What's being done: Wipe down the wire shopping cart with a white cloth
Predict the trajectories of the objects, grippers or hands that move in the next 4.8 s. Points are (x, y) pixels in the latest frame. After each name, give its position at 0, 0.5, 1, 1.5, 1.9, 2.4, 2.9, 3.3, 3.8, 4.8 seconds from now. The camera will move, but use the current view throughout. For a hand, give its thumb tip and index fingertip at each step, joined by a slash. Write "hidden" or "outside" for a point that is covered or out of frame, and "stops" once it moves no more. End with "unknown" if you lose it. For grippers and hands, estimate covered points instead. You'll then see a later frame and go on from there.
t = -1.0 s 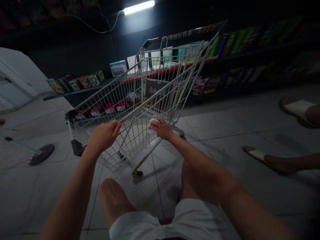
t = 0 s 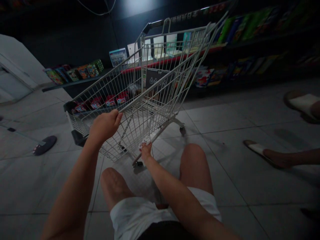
wire shopping cart: (142, 100) (139, 102) (139, 106) (137, 109) (133, 111) (131, 112) (130, 111) (127, 110) (123, 111) (122, 110)
white cloth: (145, 143) (138, 113) (140, 142) (127, 143) (130, 113) (140, 110) (141, 105) (141, 131) (146, 126) (152, 110)
left hand: (122, 115)/(119, 120) (120, 117)/(116, 121) (114, 121)/(110, 127) (103, 127)/(100, 136) (112, 114)/(108, 125) (129, 106)/(124, 112) (119, 109)/(114, 116) (113, 110)/(109, 118) (143, 92)/(135, 96) (136, 96)/(128, 100)
right hand: (142, 141)/(145, 139) (135, 119)/(138, 112) (142, 142)/(138, 136) (131, 141)/(123, 137) (131, 117)/(125, 113) (140, 113)/(136, 108) (143, 110)/(139, 103) (146, 130)/(140, 125) (148, 126)/(143, 122) (156, 113)/(154, 105)

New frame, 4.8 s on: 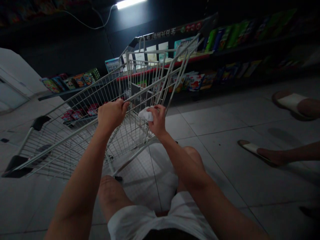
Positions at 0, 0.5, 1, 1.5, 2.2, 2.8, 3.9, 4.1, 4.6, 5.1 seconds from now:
wire shopping cart: (115, 117) (116, 115) (107, 122) (104, 125) (101, 124) (97, 128) (90, 126) (89, 126) (77, 127) (61, 132)
white cloth: (146, 115) (144, 148) (155, 120) (161, 81) (146, 143) (173, 70) (149, 135) (155, 107) (133, 118) (142, 101)
left hand: (128, 103)/(122, 107) (128, 103)/(122, 107) (125, 105)/(118, 110) (116, 110)/(109, 118) (152, 91)/(141, 94) (146, 92)/(138, 98) (126, 108)/(115, 115) (120, 109)/(109, 117) (107, 113)/(102, 122) (126, 42)/(136, 47)
right hand: (150, 118)/(147, 111) (148, 151)/(145, 146) (153, 117)/(157, 116) (162, 84)/(163, 74) (146, 136)/(146, 136) (167, 81)/(169, 69) (148, 135)/(145, 133) (153, 111)/(148, 104) (137, 120)/(127, 118) (147, 102)/(135, 99)

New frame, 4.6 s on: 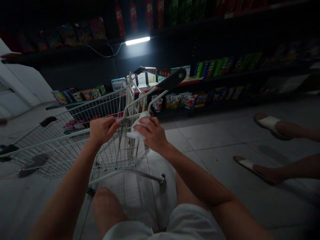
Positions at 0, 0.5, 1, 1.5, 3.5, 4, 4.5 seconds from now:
wire shopping cart: (95, 132) (92, 132) (97, 127) (99, 126) hidden hidden (123, 122)
white cloth: (139, 127) (146, 115) (167, 94) (184, 66) (132, 100) (130, 106) (119, 120)
left hand: (119, 122)/(113, 129) (142, 83)/(145, 82) (158, 75)/(154, 93) (149, 90)/(145, 105) unknown
right hand: (142, 129)/(134, 127) (150, 116)/(142, 113) (167, 95)/(160, 90) (179, 57)/(173, 64) (130, 105)/(130, 98) (133, 107)/(129, 101) (125, 120)/(122, 115)

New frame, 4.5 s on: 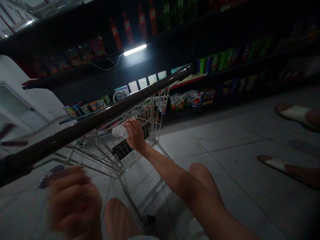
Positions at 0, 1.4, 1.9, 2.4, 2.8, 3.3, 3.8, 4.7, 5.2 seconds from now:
wire shopping cart: (120, 137) (120, 139) (120, 141) (119, 139) (119, 140) (117, 140) (113, 142) (113, 141) (116, 138)
white cloth: (122, 131) (105, 100) (145, 107) (141, 136) (129, 128) (121, 145) (108, 146) (126, 134) (139, 122)
left hand: (114, 168)/(109, 166) (105, 120)/(103, 120) (109, 119)/(105, 117) (113, 121)/(109, 115) (112, 136)/(116, 128) (102, 131)/(104, 125) (100, 131)/(102, 129) (110, 132)/(104, 124) (117, 131)/(107, 123)
right hand: (127, 130)/(123, 125) (111, 112)/(107, 110) (151, 103)/(144, 100) (141, 137)/(139, 135) (128, 130)/(126, 127) (121, 146)/(118, 145) (108, 147)/(104, 146) (125, 137)/(122, 134) (140, 122)/(137, 119)

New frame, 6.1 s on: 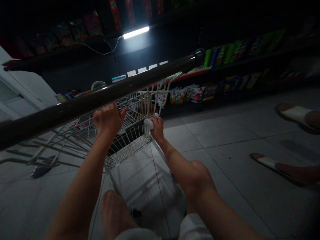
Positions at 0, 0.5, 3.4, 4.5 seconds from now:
wire shopping cart: (116, 128) (119, 126) (116, 127) (121, 123)
white cloth: (149, 124) (143, 131) (148, 111) (158, 101)
left hand: (125, 108)/(116, 109) (126, 109)/(117, 107) (115, 148)/(110, 136) (147, 93)/(147, 86)
right hand: (151, 123)/(149, 121) (144, 134)/(143, 130) (147, 115)/(150, 107) (158, 104)/(155, 103)

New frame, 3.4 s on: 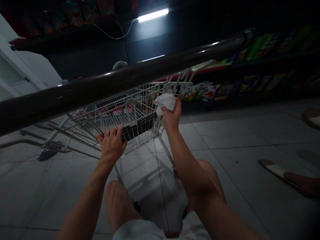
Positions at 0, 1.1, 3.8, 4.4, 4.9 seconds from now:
wire shopping cart: (127, 117) (137, 112) hidden (137, 112) (140, 121)
white cloth: (165, 103) (177, 92) (164, 106) hidden (137, 118)
left hand: (125, 139)/(121, 126) (171, 79)/(171, 71) unknown
right hand: (163, 106)/(167, 98) (177, 96)/(172, 95) (158, 108)/(156, 79) unknown

